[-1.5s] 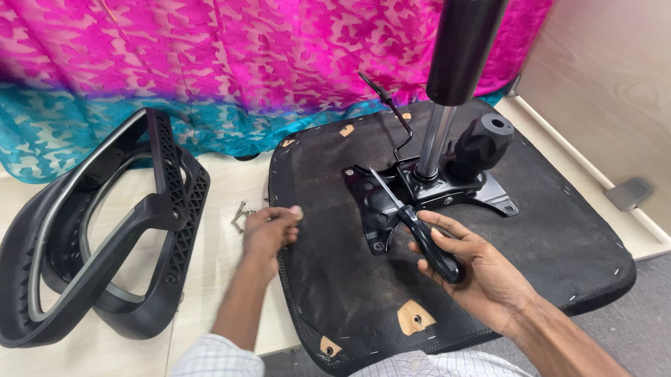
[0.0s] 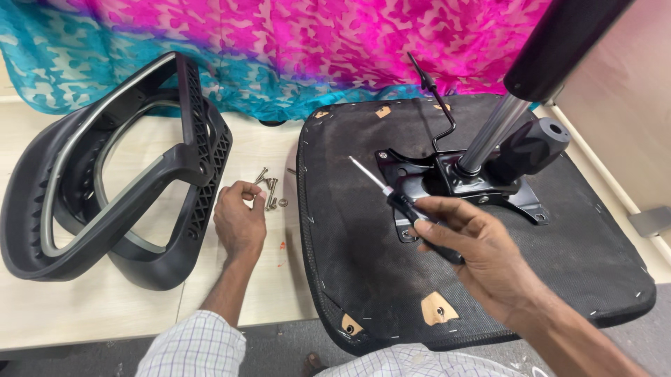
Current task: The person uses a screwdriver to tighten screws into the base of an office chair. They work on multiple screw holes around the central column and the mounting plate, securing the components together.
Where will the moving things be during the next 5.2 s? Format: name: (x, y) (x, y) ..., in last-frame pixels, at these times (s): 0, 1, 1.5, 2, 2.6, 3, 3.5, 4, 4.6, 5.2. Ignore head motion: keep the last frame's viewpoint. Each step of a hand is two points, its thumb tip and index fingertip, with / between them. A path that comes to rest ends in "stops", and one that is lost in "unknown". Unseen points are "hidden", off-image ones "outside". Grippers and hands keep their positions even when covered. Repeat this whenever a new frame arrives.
black-handled screwdriver: (411, 214) (421, 107) (410, 100) (404, 98) (404, 101) (407, 96) (403, 98) (405, 90) stops
left hand: (263, 196)/(257, 195) (390, 181)/(373, 148) (393, 180)/(373, 150) (392, 184)/(372, 151) (394, 188)/(377, 155) (389, 173)/(374, 153) (386, 156)/(376, 153) (389, 155)/(378, 143) (384, 158)/(375, 148) (387, 159)/(377, 143)
right hand: (425, 226)/(414, 206) (409, 103)/(433, 62) (397, 93)/(420, 62) (395, 90)/(411, 46) (386, 81)/(400, 61) (386, 87)/(400, 40) (389, 79)/(400, 53) (396, 71)/(403, 36) (392, 72)/(400, 43) (399, 67)/(408, 33)

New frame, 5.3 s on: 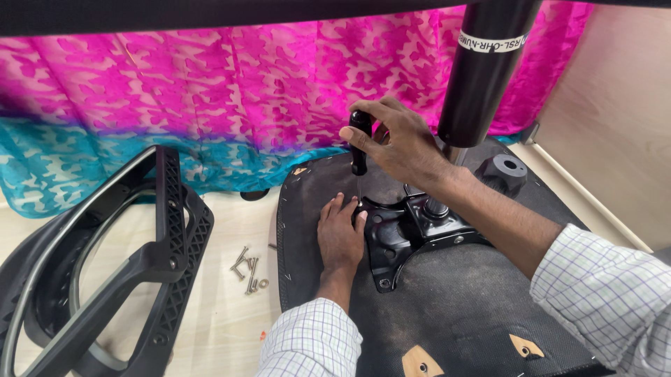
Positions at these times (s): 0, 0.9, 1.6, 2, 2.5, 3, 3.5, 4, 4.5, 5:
left hand: (365, 214)/(353, 198) (366, 211)/(354, 195) (367, 214)/(353, 197) (363, 211)/(351, 194) (378, 217)/(361, 199) stops
right hand: (346, 137)/(356, 112) (349, 139)/(358, 109) (350, 135)/(355, 103) (349, 137)/(359, 107) (350, 131)/(352, 95) (349, 131)/(353, 96) (344, 126)/(345, 98) (339, 128)/(348, 104) (349, 127)/(359, 102) (347, 132)/(359, 102)

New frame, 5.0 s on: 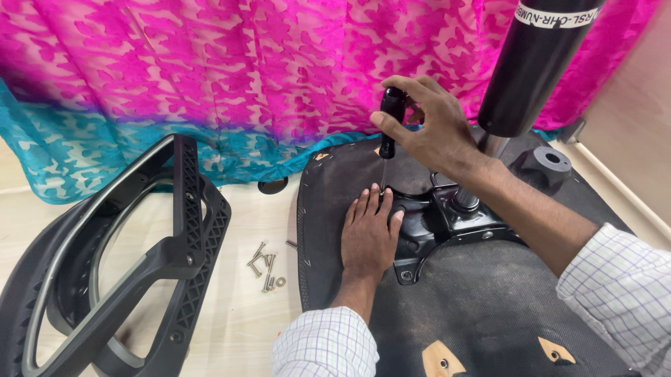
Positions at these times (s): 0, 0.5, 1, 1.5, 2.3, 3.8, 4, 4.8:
left hand: (400, 212)/(386, 189) (401, 213)/(388, 191) (401, 213)/(389, 191) (401, 213)/(388, 191) (401, 212)/(387, 190) (387, 195)/(379, 187) stops
right hand: (377, 121)/(390, 89) (374, 121)/(382, 84) (377, 119)/(384, 85) (382, 113)/(389, 83) (385, 112)/(393, 70) (383, 115)/(384, 79) (376, 121)/(381, 93) (386, 109)/(396, 72)

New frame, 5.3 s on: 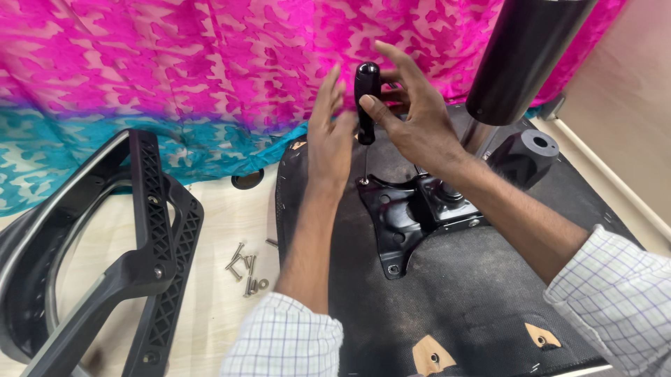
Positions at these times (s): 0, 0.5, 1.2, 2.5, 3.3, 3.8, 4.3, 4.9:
black-handled screwdriver: (366, 118) (362, 117) (364, 110) (360, 115) (351, 121) (360, 123) (346, 121) (356, 121)
left hand: (352, 108)/(334, 67) (387, 97)/(356, 62) (383, 95)/(351, 44) (377, 119)/(355, 87) (368, 134)/(357, 117) (375, 137)/(362, 116) (368, 135)/(344, 108) (381, 139)/(358, 134)
right hand: (363, 105)/(379, 49) (360, 184)/(372, 176) stops

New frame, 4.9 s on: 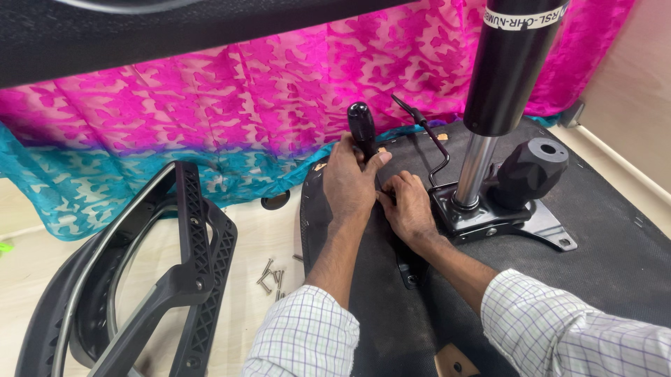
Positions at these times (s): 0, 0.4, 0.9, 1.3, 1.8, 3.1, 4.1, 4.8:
left hand: (392, 158)/(370, 154) (381, 152)/(372, 139) (387, 156)/(376, 139) (390, 152)/(375, 148) (387, 156)/(371, 147) (409, 161)/(382, 163) (395, 160)/(374, 160) (393, 152)/(372, 151)

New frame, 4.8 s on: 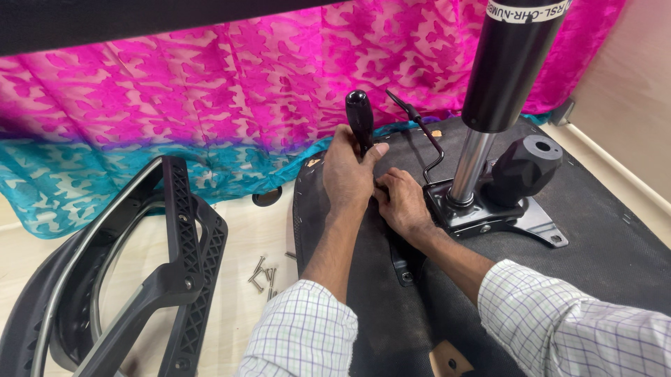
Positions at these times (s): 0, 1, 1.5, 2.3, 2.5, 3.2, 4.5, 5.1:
black-handled screwdriver: (364, 133) (362, 138) (365, 129) (377, 134) (374, 136) (359, 139) (362, 140) (357, 138)
left hand: (387, 149)/(366, 147) (385, 156)/(364, 155) (376, 152)/(367, 128) (387, 157)/(378, 147) (392, 156)/(368, 154) (385, 151)/(364, 150) (385, 156)/(359, 131) (383, 146)/(360, 145)

